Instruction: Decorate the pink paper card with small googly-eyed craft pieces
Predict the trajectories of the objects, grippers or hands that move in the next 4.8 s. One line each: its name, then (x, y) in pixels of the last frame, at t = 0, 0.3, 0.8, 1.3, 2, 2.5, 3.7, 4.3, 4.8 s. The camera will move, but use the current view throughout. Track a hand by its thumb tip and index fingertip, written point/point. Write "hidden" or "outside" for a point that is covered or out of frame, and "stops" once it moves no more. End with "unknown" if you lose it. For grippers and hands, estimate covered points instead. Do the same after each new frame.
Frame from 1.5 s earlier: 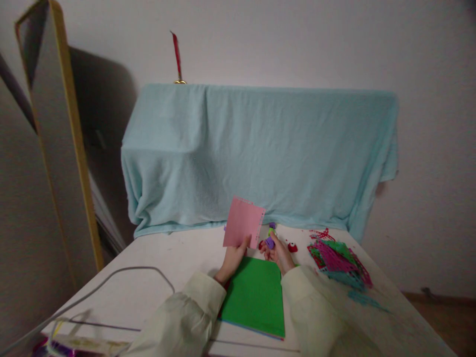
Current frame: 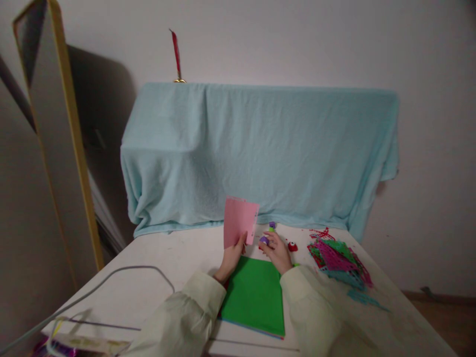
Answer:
right hand: (261, 243)/(265, 234) (260, 244)/(263, 239) (261, 246)/(262, 241) (261, 247)/(262, 242) (262, 247)/(262, 242) (261, 248)/(262, 242) (261, 250)/(261, 242) stops

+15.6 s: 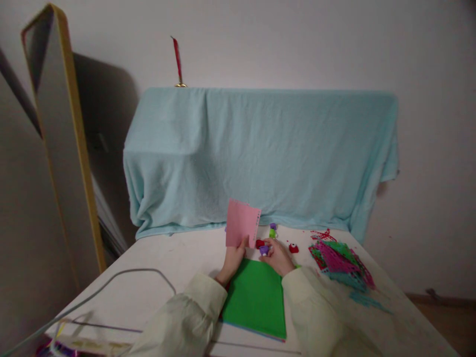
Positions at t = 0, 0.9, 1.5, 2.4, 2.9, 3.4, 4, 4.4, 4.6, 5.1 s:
pink paper card: hidden (237, 223) (237, 225) (245, 227) (246, 227) (247, 226) (248, 226) (242, 225) stops
purple googly-eyed craft piece: (264, 250) (269, 234) (262, 238) (259, 245) (261, 245) (260, 244) (261, 245) (261, 244) (266, 242) (270, 246)
right hand: (262, 258)/(263, 242) (269, 239)/(270, 231) (261, 244)/(264, 234) (256, 250)/(258, 244) (257, 249)/(258, 242) (256, 249)/(257, 245) (257, 249)/(257, 246) (257, 248)/(257, 245) (263, 242)/(261, 240) (272, 236)/(270, 239)

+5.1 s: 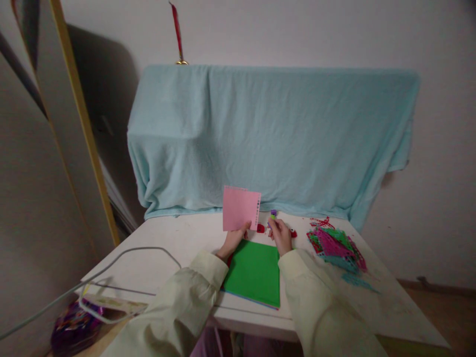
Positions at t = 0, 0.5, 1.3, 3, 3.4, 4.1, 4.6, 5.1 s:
left hand: (249, 223)/(247, 236) (247, 221)/(245, 234) (245, 220)/(243, 234) (257, 222)/(255, 236) (257, 222)/(256, 238) (257, 223)/(258, 236) (257, 223)/(260, 239) (261, 225)/(262, 240)
right hand: (272, 221)/(270, 223) (265, 227)/(267, 224) (277, 223)/(278, 215) (284, 217)/(282, 215) (282, 219)/(280, 216) (282, 220)/(278, 217) (280, 219)/(276, 224) (277, 219)/(276, 229)

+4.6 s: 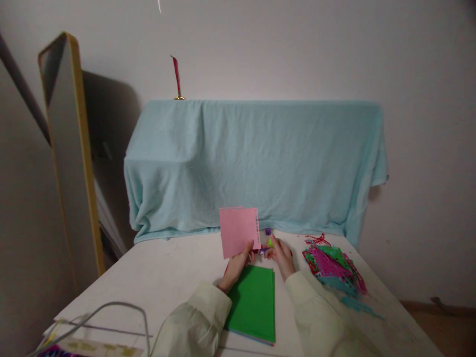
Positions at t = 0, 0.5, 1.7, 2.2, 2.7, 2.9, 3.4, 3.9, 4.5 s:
lime green googly-eyed craft piece: (271, 243) (268, 244) (265, 246) stops
right hand: (272, 238)/(270, 243) (270, 239)/(270, 249) (268, 241)/(267, 251) (262, 244)/(264, 251) (258, 248)/(262, 252) stops

